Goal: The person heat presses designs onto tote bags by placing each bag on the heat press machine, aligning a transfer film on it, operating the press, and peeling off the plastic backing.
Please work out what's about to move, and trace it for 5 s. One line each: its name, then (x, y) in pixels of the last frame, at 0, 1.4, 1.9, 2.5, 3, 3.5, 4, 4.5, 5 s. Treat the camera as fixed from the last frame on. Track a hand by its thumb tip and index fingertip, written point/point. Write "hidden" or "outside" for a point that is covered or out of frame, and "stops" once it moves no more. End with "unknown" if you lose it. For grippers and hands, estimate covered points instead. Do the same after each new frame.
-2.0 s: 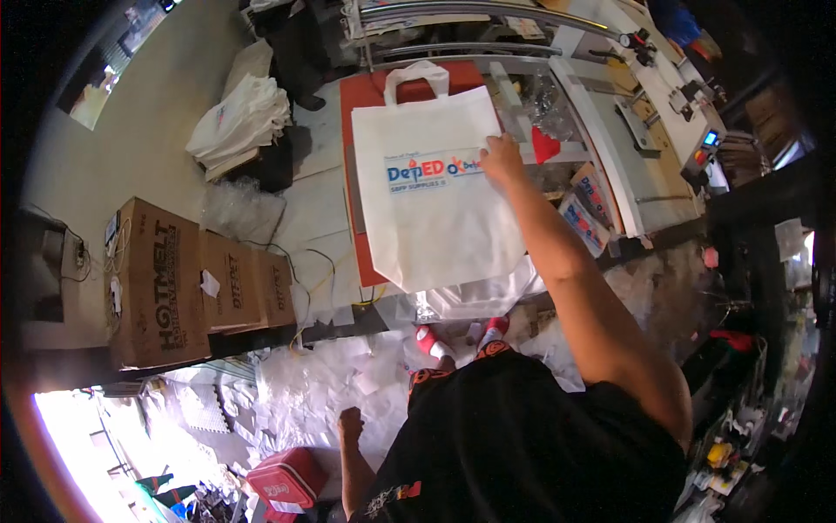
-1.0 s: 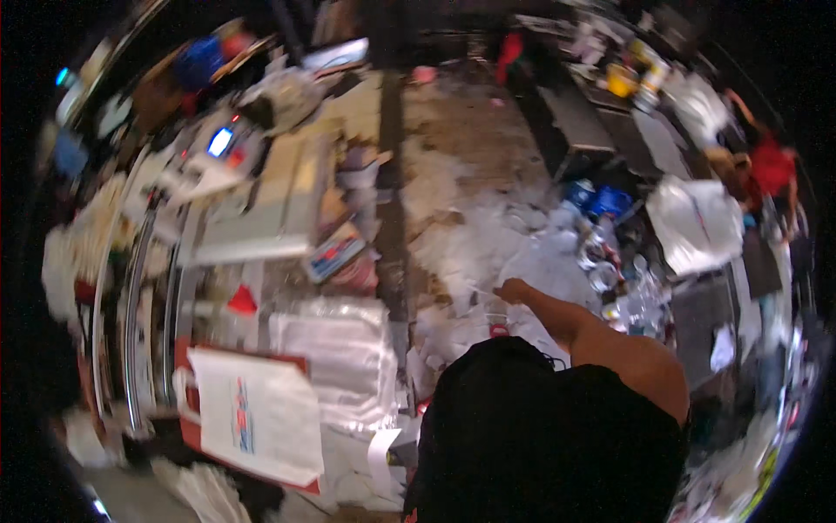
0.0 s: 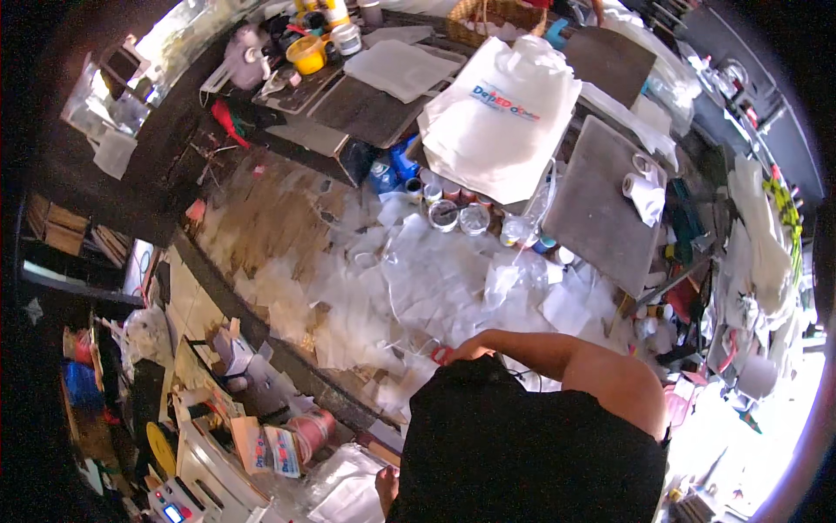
left hand: (393, 465)/(398, 472) (407, 464)/(410, 464) (415, 467)/(419, 468) (420, 468)/(424, 469) (423, 466)/(424, 467) (433, 473)/(431, 473) (460, 473)/(465, 477) (448, 476)/(454, 478) (448, 476)/(455, 478)
right hand: (453, 374)/(450, 377) (446, 368)/(448, 375) (445, 373)/(441, 379) (439, 369)/(448, 380) (439, 367)/(450, 376) (456, 371)/(452, 375) (444, 349)/(448, 358) stops

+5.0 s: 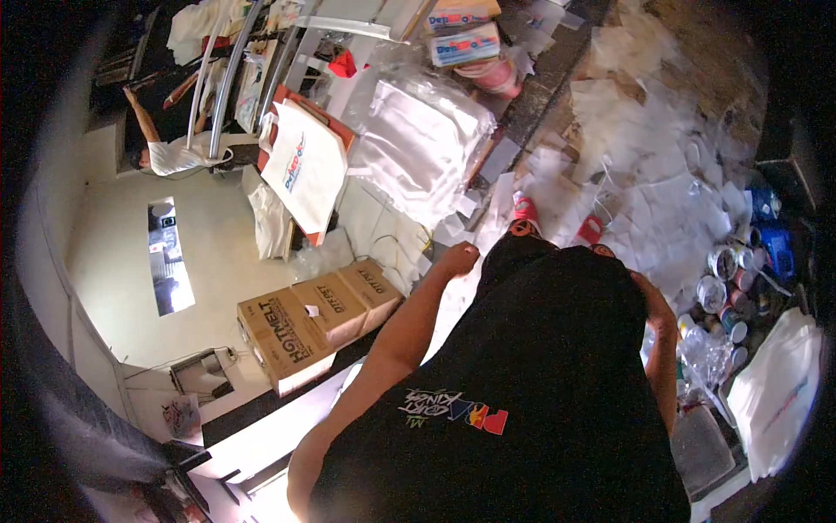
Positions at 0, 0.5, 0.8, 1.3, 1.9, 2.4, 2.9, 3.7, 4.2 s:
white tote bag: (415, 146) (415, 146) (415, 146) (415, 146) (406, 141) (435, 131) (443, 178) (459, 245) (232, 184)
left hand: (475, 252)/(471, 257) (472, 252)/(471, 258) (474, 258)/(468, 267) (463, 268)/(462, 269) (424, 302)/(427, 304) (446, 334)/(451, 330) (426, 249)/(448, 245) (428, 285)/(433, 278) (190, 250)/(183, 247)
right hand: (634, 281)/(622, 275) (630, 281)/(618, 274) (627, 280)/(616, 273) (604, 255)/(594, 254) (442, 135)/(451, 128) (443, 117)/(446, 109) (472, 156)/(478, 146) (463, 190)/(483, 191) (179, 141)/(178, 122)

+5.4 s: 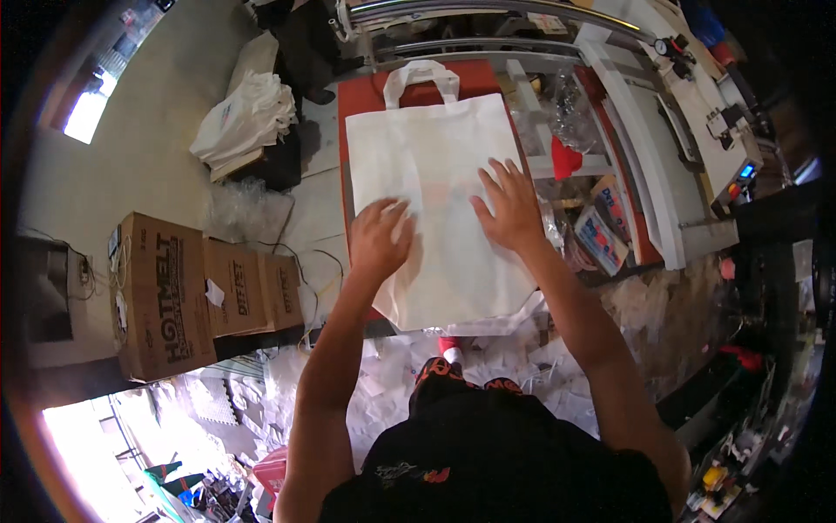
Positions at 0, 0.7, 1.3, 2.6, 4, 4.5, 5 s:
printed logo transfer film: hidden hidden hidden (588, 245) (601, 285) (524, 295) (438, 182)
left hand: (408, 222)/(404, 200) (366, 273)/(356, 270) (375, 278)/(363, 278) (437, 429)/(433, 429) (477, 372)/(474, 364) (460, 304)/(455, 282) (366, 241)/(353, 224)
right hand: (481, 198)/(485, 170) (538, 221)/(548, 212) (532, 253)/(543, 244) (612, 274)/(617, 272) (613, 292)/(615, 286) (598, 265)/(592, 247) (494, 167)/(491, 157)

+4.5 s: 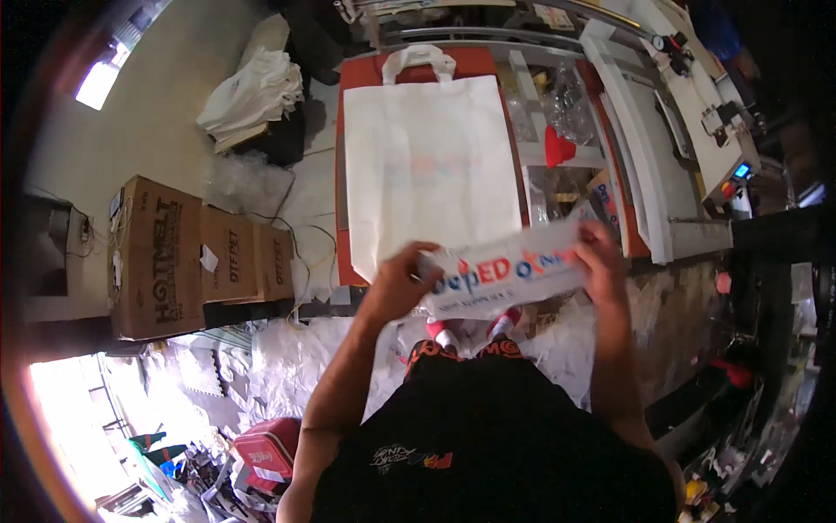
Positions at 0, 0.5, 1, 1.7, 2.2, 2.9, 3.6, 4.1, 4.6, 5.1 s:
printed logo transfer film: (503, 272) (431, 161) (429, 165) (428, 165) (422, 164) (422, 164) (422, 164) hidden hidden hidden
sliding heat press head: (679, 137) (679, 137) (679, 137) (679, 137) (679, 137) (683, 142) (622, 141) (458, 144) (406, 142) (406, 142)
left hand: (437, 274)/(435, 252) (353, 208)/(342, 191) (385, 202)/(377, 179) (384, 201)/(375, 178) (338, 200)/(333, 186) (383, 394)/(385, 393) (423, 382)/(425, 384) (458, 427)/(457, 426) (483, 450)/(485, 449) (456, 424)/(456, 420)
right hand: (578, 247)/(574, 228) (485, 148)/(482, 139) (474, 195)/(482, 170) (473, 195)/(484, 169) (524, 166)/(533, 151) (700, 203)/(707, 204) (636, 216)/(641, 205) (489, 217)/(484, 198) (540, 268)/(541, 242) (658, 282)/(657, 279)

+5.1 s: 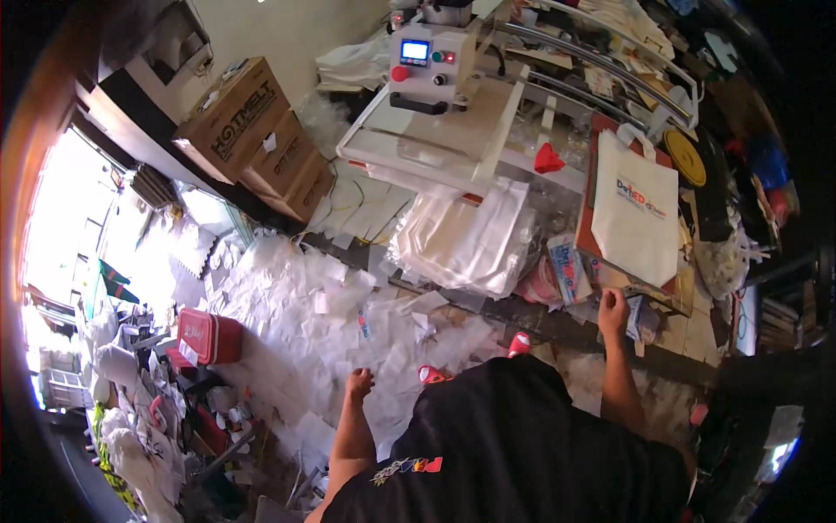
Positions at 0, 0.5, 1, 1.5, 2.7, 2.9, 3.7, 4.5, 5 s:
white tote bag: (460, 235) (460, 235) (460, 235) (460, 235) (460, 235) (460, 235) (501, 237) (516, 295) (521, 281)
clear plastic backing sheet: (639, 197) (639, 197) (632, 203) (610, 316) hidden hidden hidden hidden hidden
left hand: (367, 367)/(369, 368) (449, 374)/(447, 378) (453, 368)/(449, 372) (451, 316)/(447, 317) (418, 330)/(412, 327) (383, 438)/(378, 434) (412, 310)/(408, 316) (487, 313)/(486, 318) (478, 274)/(485, 289)
right hand: (606, 291)/(606, 291) (666, 250)/(668, 250) (656, 212)/(659, 208) (621, 290)/(617, 287) (591, 314)/(590, 317) (517, 282)/(520, 284) (525, 266)/(523, 261) (539, 272)/(534, 277) (563, 284)/(565, 292)

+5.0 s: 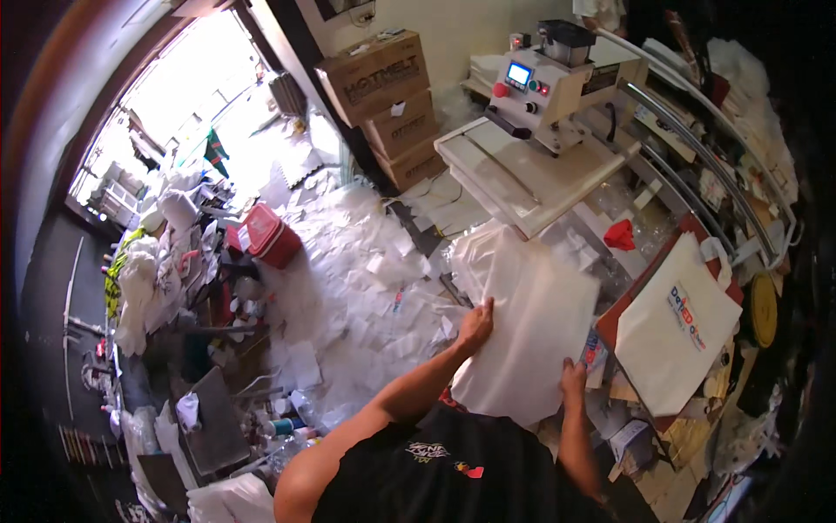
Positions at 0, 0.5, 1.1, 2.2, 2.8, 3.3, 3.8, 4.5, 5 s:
white tote bag: (522, 327) (512, 316) (543, 385) (664, 318) (665, 321) (660, 326) stops
printed logo transfer film: (574, 353) (574, 353) (574, 353) (574, 353) (574, 353) (574, 353) (574, 353) (597, 387) (680, 320)
left hand: (488, 299)/(491, 319) (456, 299)/(466, 310) (496, 316)/(494, 257) (633, 288)/(642, 280) (633, 293)/(632, 275) (585, 281)/(586, 269) (395, 354)/(394, 352) (558, 392)/(590, 366) (665, 282)/(667, 271)
right hand: (566, 355)/(565, 364) (502, 370)/(516, 371) (635, 421)/(646, 407) (686, 372)/(692, 364) (688, 373)/(696, 372) (682, 420)/(680, 423) (573, 390)/(567, 400) (589, 412)/(595, 410) (705, 343)/(706, 343)

